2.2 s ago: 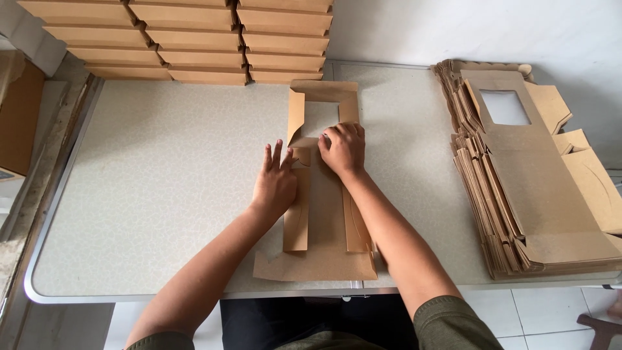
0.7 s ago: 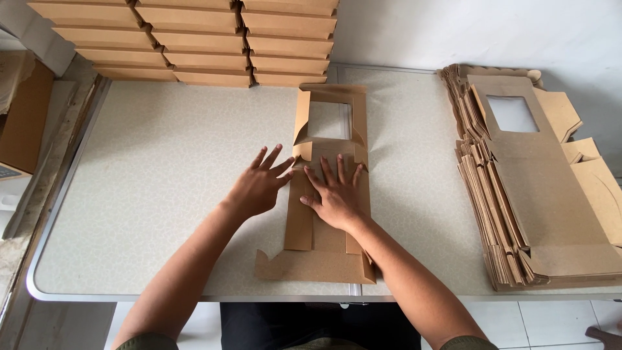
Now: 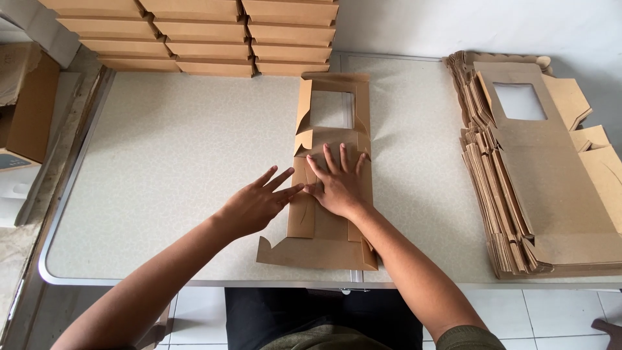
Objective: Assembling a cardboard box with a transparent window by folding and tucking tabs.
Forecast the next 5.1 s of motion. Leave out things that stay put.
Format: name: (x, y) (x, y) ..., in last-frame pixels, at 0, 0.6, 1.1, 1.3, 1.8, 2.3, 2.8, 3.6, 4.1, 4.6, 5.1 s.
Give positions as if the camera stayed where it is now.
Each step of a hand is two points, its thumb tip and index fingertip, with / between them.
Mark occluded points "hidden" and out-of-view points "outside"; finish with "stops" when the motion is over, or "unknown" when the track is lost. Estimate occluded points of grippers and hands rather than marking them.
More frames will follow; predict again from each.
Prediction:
left hand: (271, 210)/(288, 199) (260, 232)/(287, 226) (259, 239)/(291, 237) (260, 244)/(285, 219) (306, 255)/(304, 206) (307, 258)/(302, 204) (296, 277)/(299, 207) (293, 260)/(302, 206) (299, 247)/(315, 201) (298, 210)/(302, 189) (341, 186)/(335, 189)
right hand: (303, 188)/(308, 158) (303, 188)/(307, 159) (305, 187)/(306, 157) (306, 188)/(307, 157) (309, 184)/(309, 161) (303, 260)/(305, 184) (304, 261)/(305, 182) (306, 259)/(304, 183) (309, 247)/(304, 182) (363, 150)/(364, 145) (374, 147)/(375, 150)

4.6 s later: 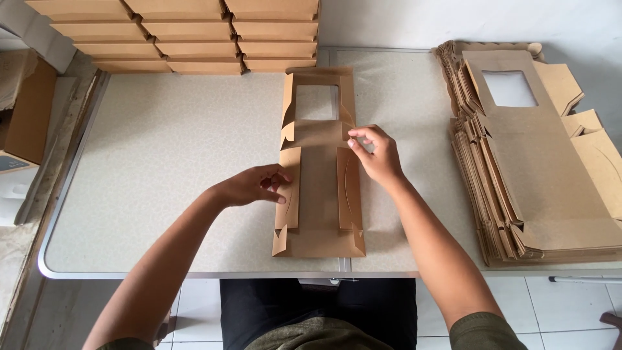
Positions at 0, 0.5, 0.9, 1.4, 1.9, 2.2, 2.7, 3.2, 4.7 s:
brown cardboard box with clear window: (319, 160) (318, 159) (317, 162) (314, 160) (316, 160) (315, 159) (314, 158) (315, 156) (330, 152)
left hand: (286, 202)/(290, 182) (326, 176)/(321, 180) (340, 192)/(332, 204) (352, 200)/(353, 206) (352, 202)/(352, 207) (354, 203)/(354, 208) (355, 205)/(359, 209) (354, 198)/(359, 203) (343, 178)/(326, 187)
right hand: (349, 141)/(350, 136) (361, 138)/(362, 141) (371, 174)/(378, 176) (360, 252)/(365, 236) (363, 235)/(363, 231) (365, 223)/(367, 230) (363, 211)/(369, 202) (364, 214)/(360, 207) (385, 201)/(390, 191)

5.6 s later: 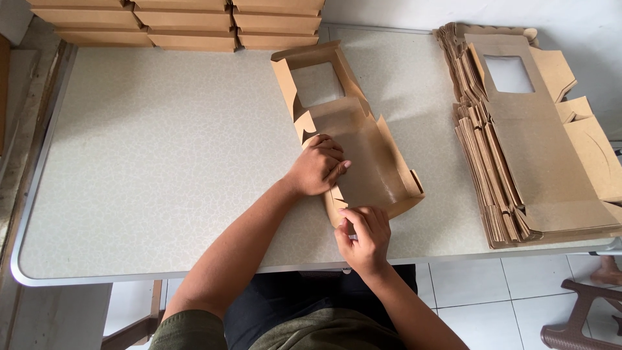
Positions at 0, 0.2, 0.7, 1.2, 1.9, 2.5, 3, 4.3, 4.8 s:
brown cardboard box with clear window: (341, 137) (341, 137) (343, 135) (344, 135) (341, 136) (341, 133) (344, 132) (318, 136) (318, 136)
left hand: (351, 165)/(339, 175) (351, 165)/(340, 176) (351, 167)/(336, 178) (345, 159)/(329, 172) (337, 150)/(324, 163) (370, 202)/(350, 196) (368, 227)/(340, 221) (380, 231)/(337, 210) (381, 209)/(344, 199)
right hand: (346, 218)/(340, 211) (341, 212)/(339, 208) (333, 203)/(339, 204) (326, 208)/(333, 196) (330, 206)/(335, 206) (406, 129)/(408, 141) (398, 128)/(394, 122) (349, 162)/(349, 149) (362, 141)/(357, 127)

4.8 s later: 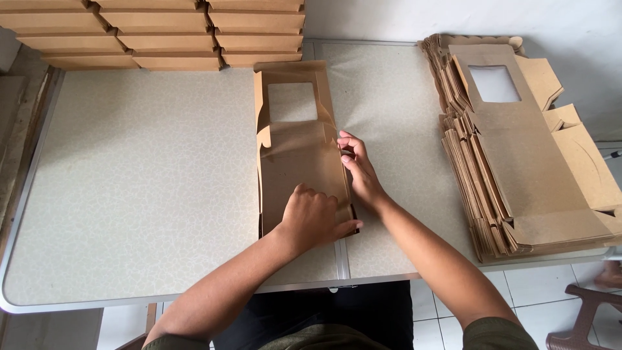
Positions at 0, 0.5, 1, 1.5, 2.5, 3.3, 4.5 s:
brown cardboard box with clear window: (300, 153) (288, 157) (287, 158) (293, 157) (294, 151) (289, 146) (285, 144)
left hand: (363, 226)/(327, 216) (340, 237)/(313, 217) (327, 240)/(315, 229) (320, 225)/(302, 230) (330, 226)/(316, 202) (336, 225)/(318, 195) (240, 150)/(240, 112)
right hand: (344, 157)/(340, 142) (337, 143)/(329, 125) (332, 148)/(327, 129) (348, 145)/(343, 148) (333, 159)/(327, 160) (329, 169)/(324, 172) (329, 175)/(330, 180)

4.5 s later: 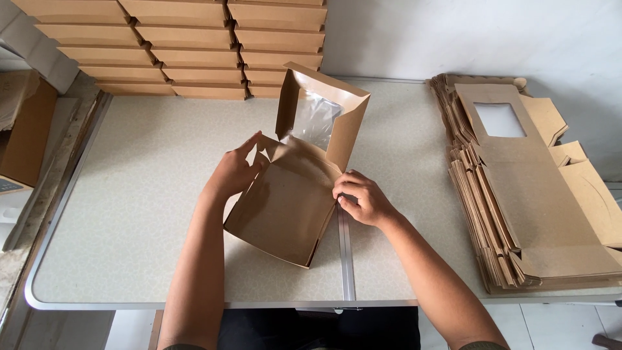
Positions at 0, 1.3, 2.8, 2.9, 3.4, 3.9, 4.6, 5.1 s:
brown cardboard box with clear window: (299, 166) (307, 167) (306, 162) (307, 163) (304, 160) (315, 156) (324, 155) (340, 155)
left hand: (258, 170)/(261, 137) (271, 162)/(271, 134) (270, 161)/(271, 142) (272, 160)/(273, 143) (263, 155)/(263, 141) (273, 159)/(276, 146) (275, 161)/(284, 150) (301, 168)/(301, 149)
right hand: (339, 197)/(339, 202) (341, 187)/(340, 182) (334, 194)/(339, 185) (332, 195)/(337, 185) (336, 192)/(336, 193) (353, 177)/(343, 179) (365, 172)/(359, 182) (383, 170)/(382, 177)

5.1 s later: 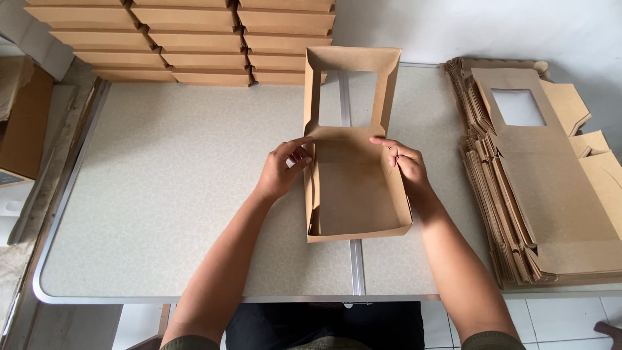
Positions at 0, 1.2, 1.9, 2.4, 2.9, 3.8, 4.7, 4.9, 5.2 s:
brown cardboard box with clear window: (352, 147) (354, 163) (355, 170) (348, 160) (343, 156) (341, 157) (343, 162) (347, 167) (351, 173)
left hand: (310, 160)/(311, 140) (311, 179)/(315, 182) (316, 178)/(323, 174) (298, 162)/(304, 157) (297, 158)/(291, 141) (304, 161)/(294, 141) (307, 166)/(301, 153) (313, 170)/(302, 142) (318, 167)/(301, 130)
right hand: (396, 162)/(395, 169) (389, 158)/(377, 165) (386, 165)/(375, 171) (380, 161)/(381, 165) (382, 158)/(386, 153) (378, 157)/(384, 149) (381, 151)/(410, 120) (377, 154)/(414, 124) (383, 156)/(407, 127)

